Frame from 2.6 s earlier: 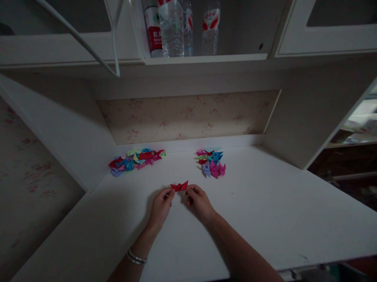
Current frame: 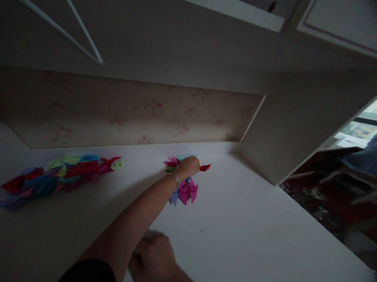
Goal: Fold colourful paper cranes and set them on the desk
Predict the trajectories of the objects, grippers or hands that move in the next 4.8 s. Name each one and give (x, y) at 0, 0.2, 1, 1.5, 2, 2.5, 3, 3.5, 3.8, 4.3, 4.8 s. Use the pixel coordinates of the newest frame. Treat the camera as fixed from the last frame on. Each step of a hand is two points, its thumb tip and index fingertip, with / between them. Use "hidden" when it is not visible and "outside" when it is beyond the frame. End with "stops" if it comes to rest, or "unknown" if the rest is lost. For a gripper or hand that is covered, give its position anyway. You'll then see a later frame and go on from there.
left hand: (197, 167)/(197, 168) (196, 165)/(196, 165) (200, 162)/(197, 162) (174, 168)/(176, 172) (122, 247)/(127, 252) (119, 261)/(125, 263) (119, 265)/(126, 266) (120, 263)/(124, 267) (119, 265)/(123, 269) (120, 266)/(125, 269) (120, 265)/(126, 266)
right hand: (132, 258)/(130, 261) (131, 258)/(131, 259) (131, 263)/(134, 267) (133, 258)/(126, 262) (130, 258)/(127, 263) (126, 263)/(126, 263) (125, 267)/(126, 266) stops

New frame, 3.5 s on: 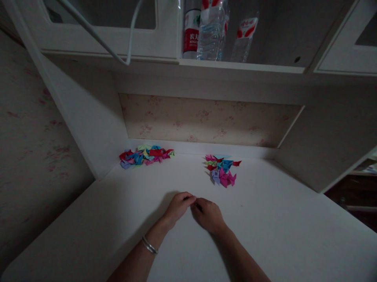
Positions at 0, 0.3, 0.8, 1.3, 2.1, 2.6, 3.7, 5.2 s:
left hand: (196, 197)/(197, 202) (196, 198)/(197, 203) (197, 198)/(197, 203) (196, 198)/(198, 202) (196, 199)/(197, 203) (196, 199)/(198, 202) (192, 194)/(192, 192) (191, 193)/(192, 194)
right hand: (195, 204)/(194, 207) (196, 204)/(194, 207) (196, 204)/(195, 208) (195, 205)/(194, 207) (195, 204)/(194, 208) (195, 205)/(194, 208) (191, 187)/(188, 189) (180, 158)/(178, 159)

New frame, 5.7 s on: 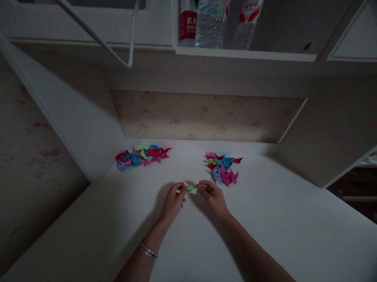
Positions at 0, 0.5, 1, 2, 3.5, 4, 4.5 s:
light green paper crane: (191, 188) (200, 196) stops
left hand: (186, 186)/(185, 185) (192, 192)/(191, 192) (193, 192)/(191, 193) (193, 192)/(191, 195) stops
right hand: (199, 188)/(200, 184) (201, 195)/(200, 197) unknown

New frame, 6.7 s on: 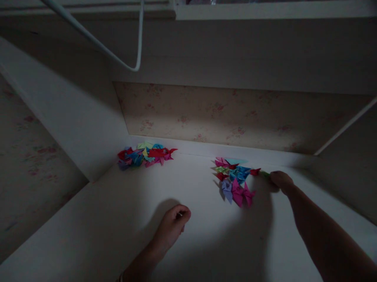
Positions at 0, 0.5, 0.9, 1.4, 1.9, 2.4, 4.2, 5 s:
red folded paper triangle: (157, 153) (157, 153) (157, 153) (157, 153) (157, 153) (157, 153) (172, 166) (182, 196)
left hand: (190, 212)/(190, 217) (190, 212)/(191, 217) (190, 216)/(191, 218) (190, 222)/(191, 222) (188, 221)/(190, 221) (187, 222)/(190, 223) (170, 171)/(166, 164) (173, 203)/(173, 203)

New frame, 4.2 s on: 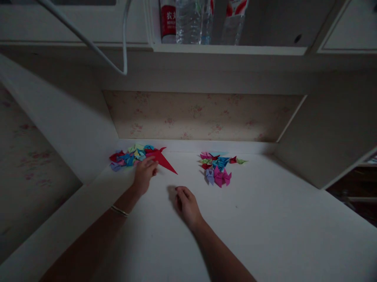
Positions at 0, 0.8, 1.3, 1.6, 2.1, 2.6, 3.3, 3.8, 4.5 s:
red folded paper triangle: (161, 160) (171, 182) (170, 183) (169, 183) (169, 183) (168, 184) (168, 184) (175, 176) (167, 187)
left hand: (160, 162)/(156, 158) (164, 186)/(164, 187) (160, 184)/(161, 184) (158, 183)/(160, 187) (157, 183)/(159, 186) (157, 183)/(156, 187) (155, 184)/(156, 187) (158, 185)/(157, 183) (156, 185)/(158, 184)
right hand: (178, 188)/(174, 191) (180, 192)/(178, 196) (180, 192)/(179, 198) (180, 192)/(178, 197) (180, 192)/(178, 198) (179, 193)/(177, 199) (180, 191)/(178, 201) (192, 185)/(187, 190) (186, 188)/(183, 193)

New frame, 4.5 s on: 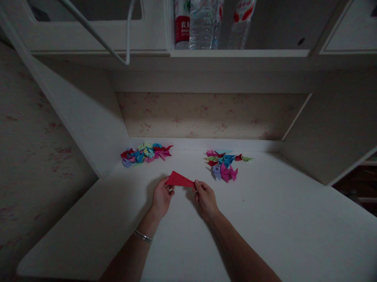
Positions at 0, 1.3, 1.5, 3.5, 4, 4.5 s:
red folded paper triangle: (178, 180) (190, 182) (191, 182) (229, 144) (229, 148) (229, 149)
left hand: (169, 177)/(170, 177) (179, 182)/(181, 184) (182, 183)/(183, 184) (224, 146)/(225, 147) (223, 149)/(220, 149) (216, 147)/(216, 149)
right hand: (196, 180)/(194, 186) (202, 179)/(200, 189) (203, 178)/(201, 188) unknown

